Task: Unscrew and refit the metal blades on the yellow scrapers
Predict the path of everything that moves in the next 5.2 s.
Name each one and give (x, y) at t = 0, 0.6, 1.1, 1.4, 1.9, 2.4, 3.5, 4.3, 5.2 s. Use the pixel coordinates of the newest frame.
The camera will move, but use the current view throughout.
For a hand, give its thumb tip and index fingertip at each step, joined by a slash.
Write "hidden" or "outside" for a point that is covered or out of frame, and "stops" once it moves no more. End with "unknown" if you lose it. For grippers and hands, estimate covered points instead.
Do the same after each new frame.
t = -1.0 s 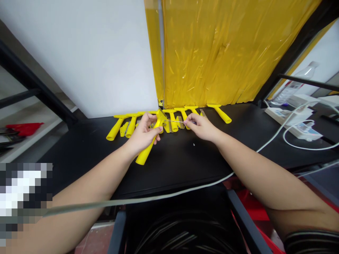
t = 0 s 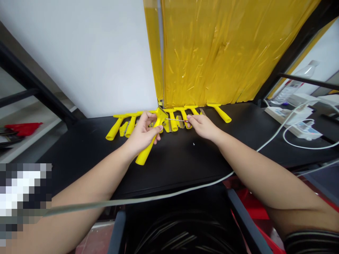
yellow scraper: (150, 140) (150, 137) (150, 138) (151, 137) (152, 134) (150, 138) (159, 150) (153, 143) (152, 137)
small screwdriver: (181, 121) (181, 119) (179, 119) (180, 118) (180, 122) (189, 140) (185, 122) (181, 124) (180, 122)
small silver screw: (193, 144) (193, 144) (193, 144) (193, 144) (193, 144) (193, 143) (176, 129) hidden hidden
left hand: (165, 127)/(154, 120) (164, 126)/(152, 118) (164, 127)/(153, 119) (164, 127)/(151, 120) (164, 128)/(155, 120) (164, 126)/(156, 118) (177, 139)/(170, 131) (168, 131)/(159, 123) (165, 131)/(160, 122)
right hand: (185, 118)/(187, 126) (183, 122)/(185, 120) (182, 119)/(186, 127) (182, 118)/(190, 127) (184, 125)/(185, 131) (192, 144)/(193, 144) (176, 132)/(183, 123) (183, 128)/(184, 127) (180, 119)/(183, 126)

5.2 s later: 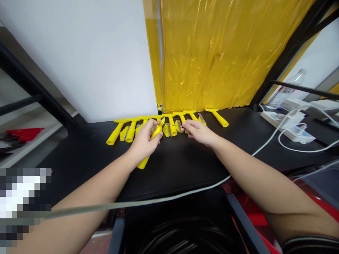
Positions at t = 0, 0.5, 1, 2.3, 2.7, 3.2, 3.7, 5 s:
yellow scraper: (153, 141) (154, 139) (153, 139) (150, 136) (153, 142) (165, 132) (207, 119) (207, 119)
small screwdriver: (179, 126) (180, 125) (179, 126) (175, 128) (178, 128) (196, 117) (209, 108) (205, 108)
left hand: (165, 136)/(160, 127) (166, 135)/(162, 124) (164, 132)/(162, 124) (159, 126)/(154, 117) (157, 123)/(152, 121) (162, 121)/(150, 120) (165, 133)/(159, 127) (169, 136)/(163, 134)
right hand: (180, 124)/(183, 130) (180, 123)/(185, 131) (180, 123)/(184, 130) (180, 128)/(180, 133) (175, 139)/(176, 138) (167, 146)/(171, 137) (204, 117)/(205, 119) (203, 114)/(205, 114)

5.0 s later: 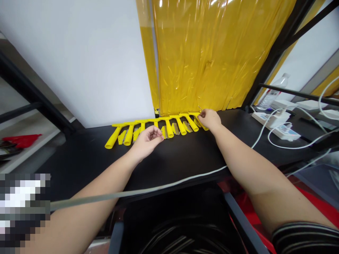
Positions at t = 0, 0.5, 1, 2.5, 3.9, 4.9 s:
small screwdriver: (200, 111) (200, 109) (199, 107) (193, 124) (182, 140) (194, 141)
yellow scraper: (191, 123) (190, 120) (178, 110) (145, 134) (142, 138) (147, 145)
metal blade: (198, 123) hidden hidden (194, 122) (172, 147) (167, 145)
left hand: (165, 139)/(160, 136) (166, 139)/(161, 137) (168, 138)/(165, 134) (158, 127)/(156, 130) (154, 131)/(154, 130) (161, 137)/(158, 134)
right hand: (199, 117)/(200, 117) (192, 123)/(196, 121) (188, 115)/(189, 115) (199, 127)/(195, 127) (185, 146)/(180, 144) (175, 150)/(172, 146)

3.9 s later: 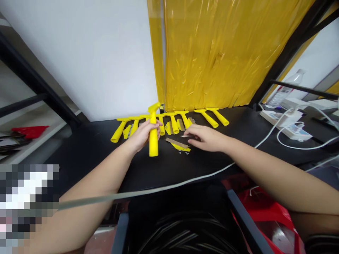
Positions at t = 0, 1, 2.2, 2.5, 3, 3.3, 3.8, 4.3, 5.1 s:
small screwdriver: (188, 136) (200, 138) stops
yellow scraper: (154, 131) (155, 138) (159, 137) (160, 138) (160, 138) (160, 138) (161, 139) (162, 143) (162, 143)
metal blade: (177, 143) (172, 140) (186, 123) (190, 126) (184, 126) (186, 124) (180, 133) (181, 137) (180, 136)
left hand: (160, 126)/(160, 125) (167, 132)/(163, 129) (169, 140)/(168, 131) (169, 142)/(169, 133) (169, 142)/(169, 134) (169, 143)/(169, 134) (170, 145)/(170, 136) (169, 147)/(172, 136) (167, 145)/(179, 134)
right hand: (190, 142)/(186, 139) (179, 146)/(177, 142) (184, 126)/(185, 124) (185, 130)/(189, 126) (184, 129)/(183, 123) (186, 125)/(185, 124) (180, 136)/(181, 129) (181, 141)/(180, 130) (178, 140)/(178, 134)

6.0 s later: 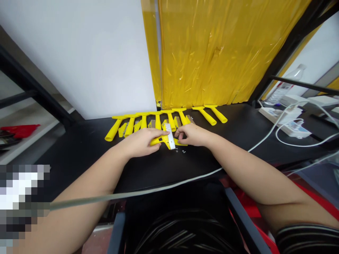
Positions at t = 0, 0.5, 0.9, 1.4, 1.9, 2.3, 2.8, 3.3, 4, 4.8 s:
metal blade: (170, 136) (171, 136) (171, 137) (172, 138) (177, 146) (178, 146) (177, 137) (176, 136) (179, 137) (171, 132)
yellow clamp plate: (179, 143) (178, 139) (183, 118) (176, 133) (174, 140) (174, 139) (171, 136) (171, 135) (175, 136) (167, 132)
left hand: (160, 144)/(170, 133) (160, 145)/(170, 134) (160, 145)/(169, 135) (161, 145)/(169, 129) (162, 146)/(171, 131) (164, 146)/(171, 140) (163, 144)/(169, 141) (163, 143)/(168, 139) (165, 143)/(174, 141) (159, 141)/(165, 139)
right hand: (181, 143)/(176, 139) (181, 142)/(179, 139) (184, 122)/(185, 114) (175, 133)/(178, 125) (167, 138)/(176, 128) (167, 134)/(175, 129) (171, 132)/(174, 130) (170, 134)/(174, 131) (174, 132)/(175, 135) (185, 153)/(183, 151)

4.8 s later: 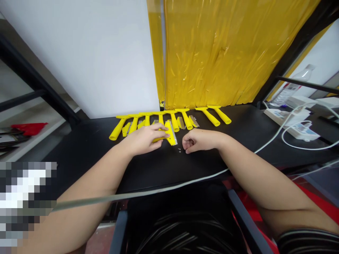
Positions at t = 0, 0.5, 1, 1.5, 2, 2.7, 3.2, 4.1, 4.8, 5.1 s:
yellow scraper: (157, 139) (159, 140) (160, 140) (161, 138) (162, 139) (157, 138) (163, 144) (159, 140) (152, 139) (153, 141)
metal blade: (174, 133) (176, 134) (178, 140) (176, 126) (178, 131) (174, 132) (182, 141) (176, 134) (170, 111) (171, 111)
yellow clamp plate: (170, 133) (173, 134) (173, 134) (173, 129) (174, 132) (170, 132) (177, 139) (172, 135) (168, 115) (170, 116)
small silver screw: (186, 152) (186, 147) (174, 138) hidden hidden hidden hidden hidden hidden hidden
small silver screw: (180, 150) (180, 150) (180, 150) (180, 150) (180, 150) (180, 151) (176, 132) hidden hidden hidden
left hand: (162, 141)/(168, 139) (164, 142)/(170, 140) (165, 141)/(171, 140) (166, 138)/(172, 135) (167, 140)/(173, 138) (161, 140)/(167, 138) (168, 145)/(175, 144) (165, 142)/(171, 141) (162, 124)/(159, 117) (165, 127)/(162, 119)
right hand: (187, 153)/(186, 152) (187, 147)/(187, 148) (174, 141)/(175, 139) (171, 136)/(176, 129) (171, 141)/(174, 129) (181, 152)/(181, 154) (174, 134)/(178, 130) (191, 146)/(189, 147) (178, 125)/(180, 123) (177, 126)/(178, 124)

